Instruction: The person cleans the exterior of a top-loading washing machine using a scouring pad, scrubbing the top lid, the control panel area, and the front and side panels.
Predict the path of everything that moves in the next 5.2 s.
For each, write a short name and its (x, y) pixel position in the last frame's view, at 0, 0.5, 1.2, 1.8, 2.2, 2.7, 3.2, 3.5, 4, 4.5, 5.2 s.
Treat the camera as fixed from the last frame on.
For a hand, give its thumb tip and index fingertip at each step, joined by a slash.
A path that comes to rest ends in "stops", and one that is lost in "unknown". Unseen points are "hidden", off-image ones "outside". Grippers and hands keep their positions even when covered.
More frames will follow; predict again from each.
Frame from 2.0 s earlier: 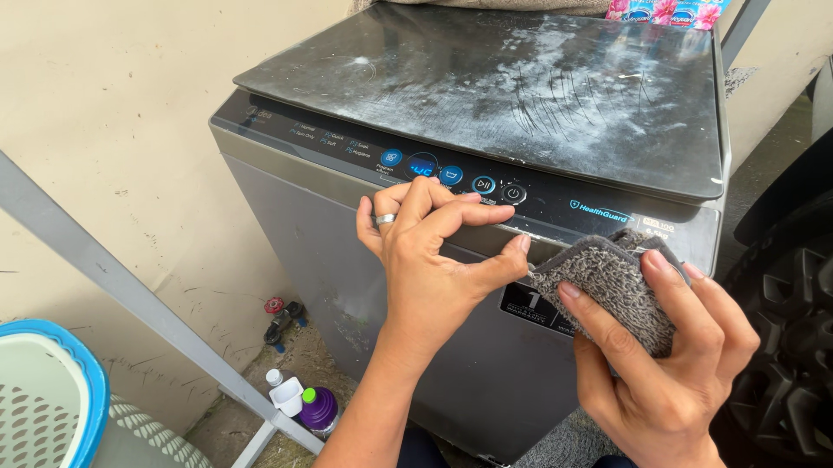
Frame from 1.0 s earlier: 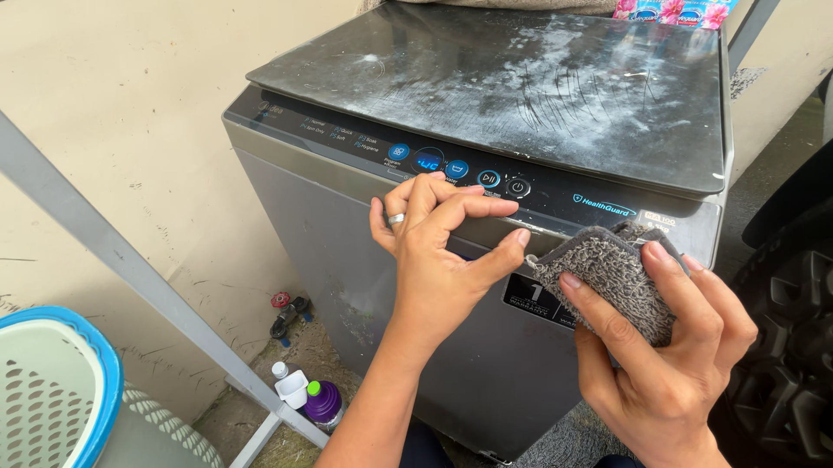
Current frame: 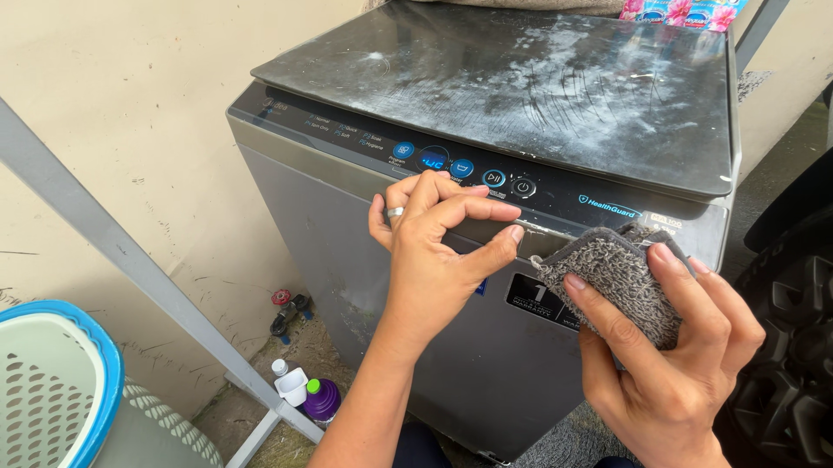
gray scouring pad: (621, 282) (619, 281) (613, 278) (613, 281) (564, 251) (583, 250) (681, 297) (669, 287) (662, 287) stops
left hand: (525, 239)/(512, 222) (526, 242)/(515, 221) (528, 237)/(509, 221) (523, 240)/(504, 224) (451, 211)/(473, 196) (423, 225)/(444, 193) (497, 235)/(478, 205) (524, 241)/(515, 230) (542, 238)/(539, 232) (541, 235)/(541, 227) (532, 231)/(533, 222)
right hand: (595, 314)/(573, 288) (593, 310)/(569, 286) (592, 309)/(566, 284) (585, 314)/(563, 288) (547, 296)/(525, 256) (585, 315)/(544, 265) (659, 343)/(635, 303) (655, 341)/(628, 299) (646, 344)/(621, 297) (638, 341)/(617, 298) (640, 337)/(621, 293)

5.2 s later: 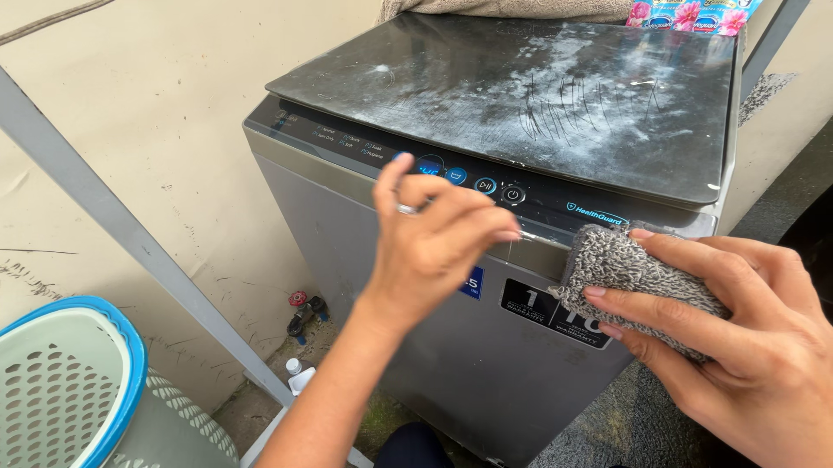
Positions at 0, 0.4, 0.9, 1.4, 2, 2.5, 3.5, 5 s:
gray scouring pad: (635, 283) (638, 282) (636, 280) (618, 271) (634, 272) (602, 255) (685, 283) (520, 154)
left hand: (515, 236)/(514, 227) (515, 233)/(511, 224) (492, 224)/(484, 219) (445, 226)/(439, 208) (392, 208)/(385, 186) (434, 203)/(422, 188) (507, 195)/(498, 185) (440, 131)/(442, 126)
right hand: (619, 337)/(597, 294) (621, 339)/(600, 294) (620, 338)/(597, 292) (590, 318)/(573, 272) (603, 312)/(577, 265) (580, 307)/(559, 255) (654, 337)/(640, 291) (535, 216)/(510, 169)

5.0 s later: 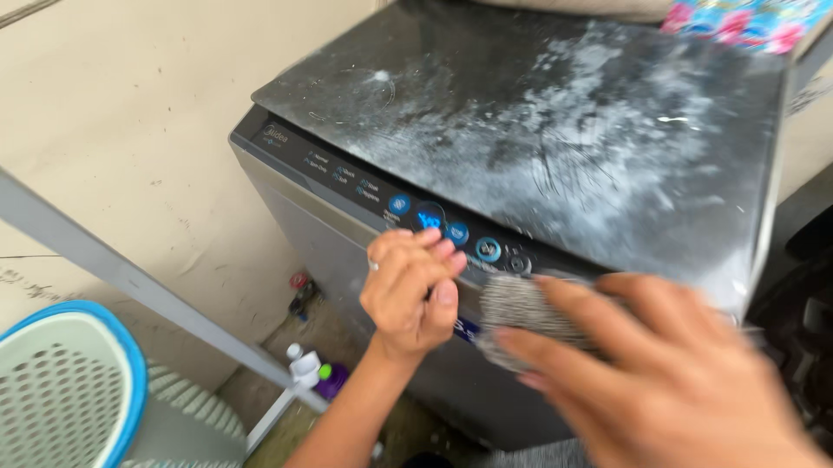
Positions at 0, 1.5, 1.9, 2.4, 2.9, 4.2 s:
gray scouring pad: (540, 319) (819, 237) (821, 240) (781, 227) (767, 241) (764, 249)
left hand: (454, 275)/(456, 260) (530, 247)/(518, 279) (529, 256)/(522, 291) (556, 230)/(545, 268) (523, 207)/(516, 220) (570, 167)/(568, 127)
right hand: (552, 396)/(529, 344) outside/(752, 231) outside/(759, 231) outside/(734, 216) outside/(715, 228) (814, 325)/(715, 236)

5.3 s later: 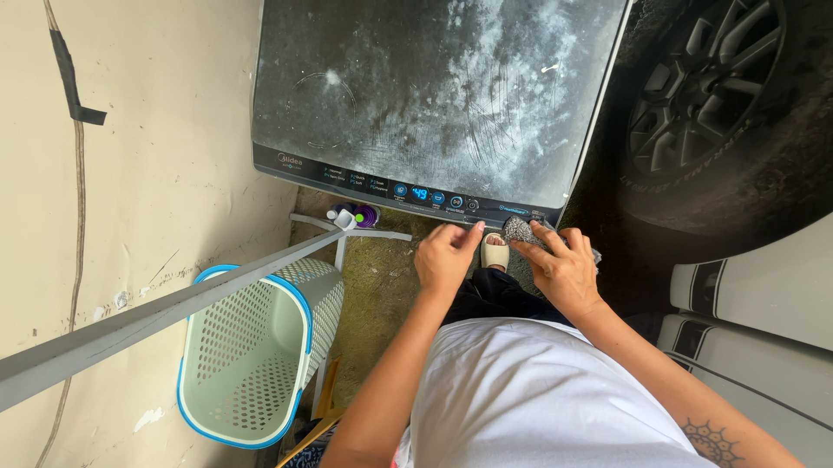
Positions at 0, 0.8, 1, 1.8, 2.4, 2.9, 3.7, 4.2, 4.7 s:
gray scouring pad: (527, 234) (520, 232) (521, 232) (519, 230) (519, 231) (519, 231) (458, 267) (450, 251) (450, 251)
left hand: (480, 226)/(462, 243) (476, 216)/(479, 231) (476, 214)/(478, 228) (474, 217)/(478, 228) (474, 216)/(478, 229) (472, 216)/(477, 229) (444, 224)/(438, 233) (448, 211)/(434, 221) (448, 209)/(435, 220)
right hand: (530, 256)/(513, 241) (524, 255)/(504, 239) (524, 255)/(504, 238) (525, 255)/(505, 239) (526, 256)/(505, 239) (526, 256)/(504, 239) (479, 229)/(483, 222) (473, 208)/(479, 213) (472, 210)/(480, 213)

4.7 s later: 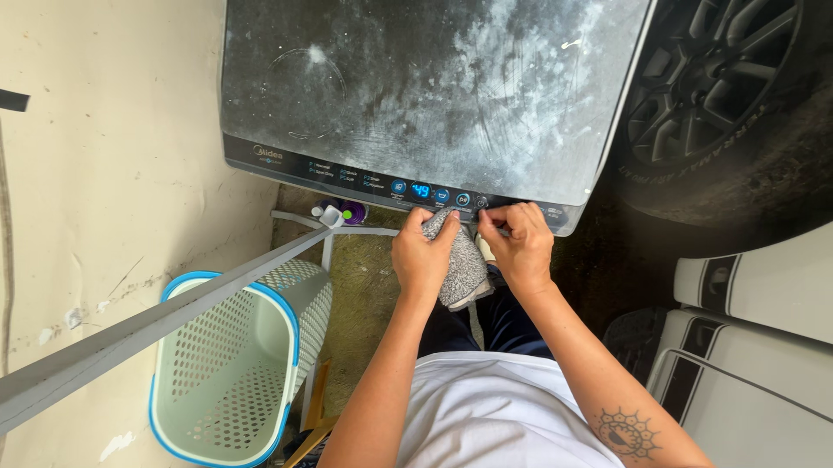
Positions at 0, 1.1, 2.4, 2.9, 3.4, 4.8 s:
right hand: (486, 213)/(497, 217) (489, 209)/(500, 214) (481, 219)/(490, 222) (475, 225)/(489, 233) (482, 218)/(495, 226) (480, 201)/(493, 217)

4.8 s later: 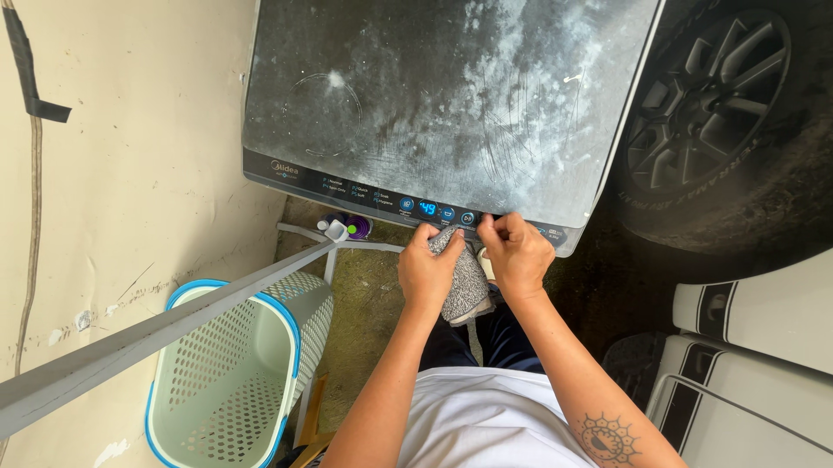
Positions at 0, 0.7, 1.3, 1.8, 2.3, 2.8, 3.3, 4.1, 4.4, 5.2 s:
gray scouring pad: (462, 277) (498, 305) (613, 237) (625, 76) (500, 45) (405, 111) (341, 189) (272, 104) (441, 113) (363, 73)
left hand: (463, 233)/(445, 243) (487, 253)/(478, 264) (560, 223)/(546, 176) (543, 253)/(525, 217) (455, 300)/(436, 283) (453, 316)/(433, 306) (437, 311)/(417, 302) (326, 231)/(306, 226) (294, 123)/(228, 101) (300, 89)/(252, 61)
right hand: (485, 217)/(497, 233) (484, 314)/(501, 264) (608, 224)/(639, 198) (607, 109)/(621, 69) (498, 76)/(494, 61) (435, 139)/(417, 102) (375, 176)/(347, 136) (316, 123)/(288, 82) (447, 150)/(436, 106) (376, 106)/(355, 58)

